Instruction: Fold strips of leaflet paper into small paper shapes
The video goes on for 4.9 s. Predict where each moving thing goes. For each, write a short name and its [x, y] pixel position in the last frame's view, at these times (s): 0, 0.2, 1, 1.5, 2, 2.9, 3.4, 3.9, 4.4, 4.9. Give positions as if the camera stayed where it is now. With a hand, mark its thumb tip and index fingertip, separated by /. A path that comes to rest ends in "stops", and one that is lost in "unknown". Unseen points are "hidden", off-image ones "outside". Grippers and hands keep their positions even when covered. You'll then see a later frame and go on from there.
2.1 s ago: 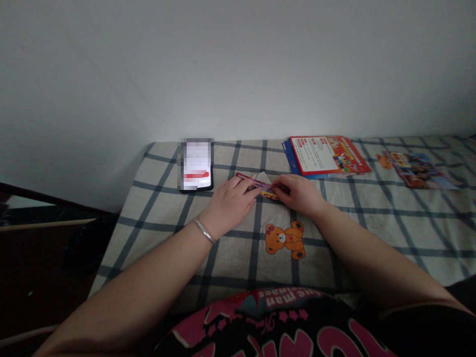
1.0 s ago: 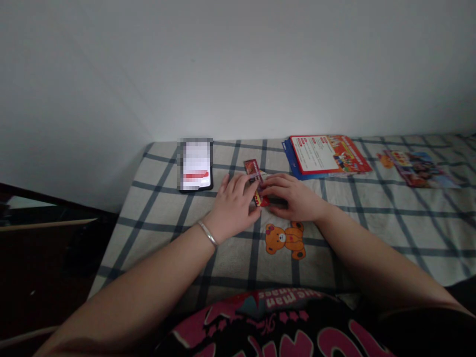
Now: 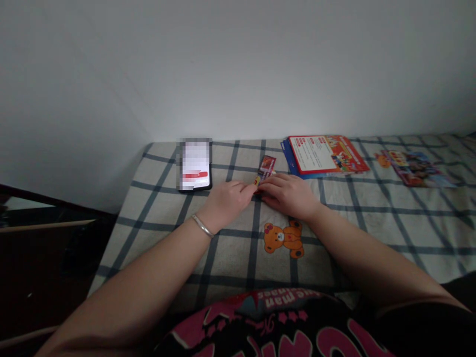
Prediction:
left hand: [249, 194]/[251, 192] [252, 197]/[252, 196] [254, 203]/[254, 204] [253, 205]/[259, 201] [256, 208]/[260, 202] [254, 206]/[259, 202] [253, 206]/[260, 201] [258, 205]/[264, 198] [250, 206]/[255, 202] [255, 203]/[257, 200]
right hand: [263, 197]/[258, 190] [264, 193]/[260, 193] [264, 193]/[265, 193] [265, 192]/[267, 192] [266, 191]/[264, 189] [267, 194]/[261, 174] [275, 190]/[264, 172] [271, 190]/[262, 171] [273, 190]/[263, 171] [275, 188]/[274, 166]

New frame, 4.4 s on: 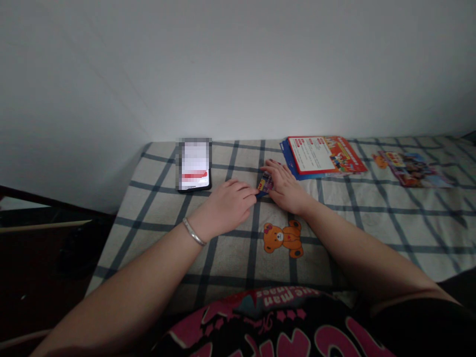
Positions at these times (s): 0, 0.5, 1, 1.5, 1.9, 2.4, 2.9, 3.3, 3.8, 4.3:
folded colorful leaflet paper: [266, 182] [267, 180] [261, 176] [254, 174] [264, 179] [258, 186] stops
left hand: [249, 206]/[254, 202] [254, 203]/[256, 200] [253, 194]/[258, 182] [249, 190]/[250, 163] [245, 185]/[246, 185] [246, 187]/[252, 184] [255, 200]/[258, 188] [256, 204]/[263, 188] stops
right hand: [272, 190]/[262, 171] [274, 188]/[273, 167] [272, 190]/[266, 169] [270, 189]/[268, 166] [273, 185]/[273, 170] [269, 195]/[264, 194] [264, 201]/[263, 201] [265, 202]/[263, 204] [263, 199]/[264, 198] [264, 196]/[264, 196]

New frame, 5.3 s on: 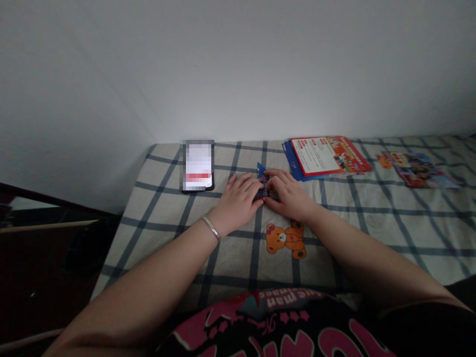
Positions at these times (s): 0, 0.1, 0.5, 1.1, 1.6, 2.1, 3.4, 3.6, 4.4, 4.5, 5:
folded colorful leaflet paper: [263, 183] [263, 183] [263, 181] [262, 182] [262, 184] [263, 182] [255, 180] [255, 178] [269, 182] [268, 187] [260, 190]
left hand: [261, 201]/[263, 190] [261, 200]/[263, 190] [261, 203]/[264, 200] [256, 209]/[259, 210] [247, 210]/[259, 208] [249, 210]/[257, 212] [252, 196]/[255, 175] [252, 194]/[258, 171] [260, 204]/[276, 186] [259, 202]/[273, 178] [252, 193]/[263, 169]
right hand: [265, 198]/[268, 194] [264, 199]/[268, 191] [270, 195]/[267, 190] [271, 195]/[268, 190] [272, 194]/[268, 190] [265, 198]/[265, 183] [271, 194]/[262, 169] [270, 193]/[267, 162] [266, 195]/[267, 161] [267, 195]/[266, 162] [269, 191]/[258, 172]

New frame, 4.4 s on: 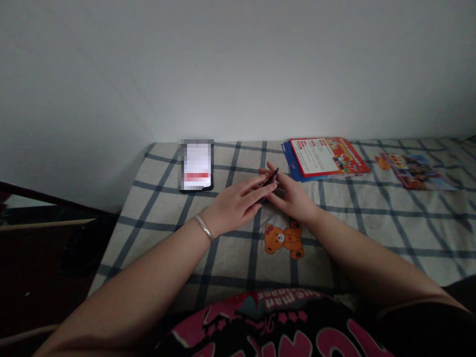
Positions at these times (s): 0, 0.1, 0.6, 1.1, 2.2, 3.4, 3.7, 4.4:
folded colorful leaflet paper: [269, 182] [267, 188] [259, 190] [261, 188] [257, 188] [263, 190] [263, 190] [259, 190]
left hand: [259, 204]/[275, 186] [258, 203]/[272, 178] [251, 193]/[262, 169] [249, 188]/[260, 175] [241, 190]/[253, 187] [258, 198]/[261, 181] [258, 196]/[261, 180] [259, 200]/[260, 176]
right hand: [265, 195]/[266, 161] [266, 195]/[265, 162] [268, 191]/[257, 172] [272, 184]/[264, 178] [271, 192]/[268, 193] [271, 192]/[267, 187] [270, 191]/[267, 184] [269, 193]/[263, 186]

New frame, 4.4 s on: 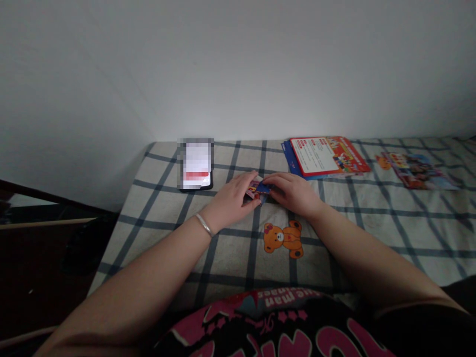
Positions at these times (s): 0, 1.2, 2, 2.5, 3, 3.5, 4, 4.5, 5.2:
left hand: [258, 199]/[259, 175] [242, 191]/[249, 186] [257, 199]/[254, 180] [259, 198]/[256, 179] stops
right hand: [269, 192]/[263, 185] [269, 196]/[266, 199] [271, 196]/[265, 198] [272, 195]/[265, 196] [272, 194]/[265, 194] [269, 192]/[260, 182] [273, 191]/[267, 187] [280, 192]/[274, 191] [268, 200]/[256, 192]

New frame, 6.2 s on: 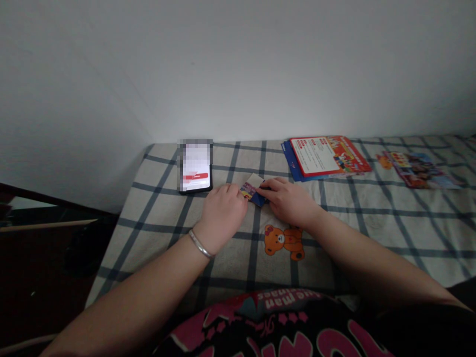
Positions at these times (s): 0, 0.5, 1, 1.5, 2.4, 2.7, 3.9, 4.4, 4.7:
left hand: [244, 199]/[239, 202] [258, 198]/[257, 178] [261, 199]/[255, 176] [251, 202]/[249, 186] [249, 205]/[252, 204] [249, 203]/[248, 202] [242, 198]/[239, 205] [241, 196]/[239, 203] [242, 196]/[239, 199]
right hand: [270, 198]/[255, 192] [271, 200]/[257, 193] [278, 195]/[270, 190] [273, 194]/[273, 191] [264, 211]/[258, 203] [263, 208]/[256, 202] [274, 193]/[278, 196] [276, 195]/[278, 197] [270, 195]/[276, 196]

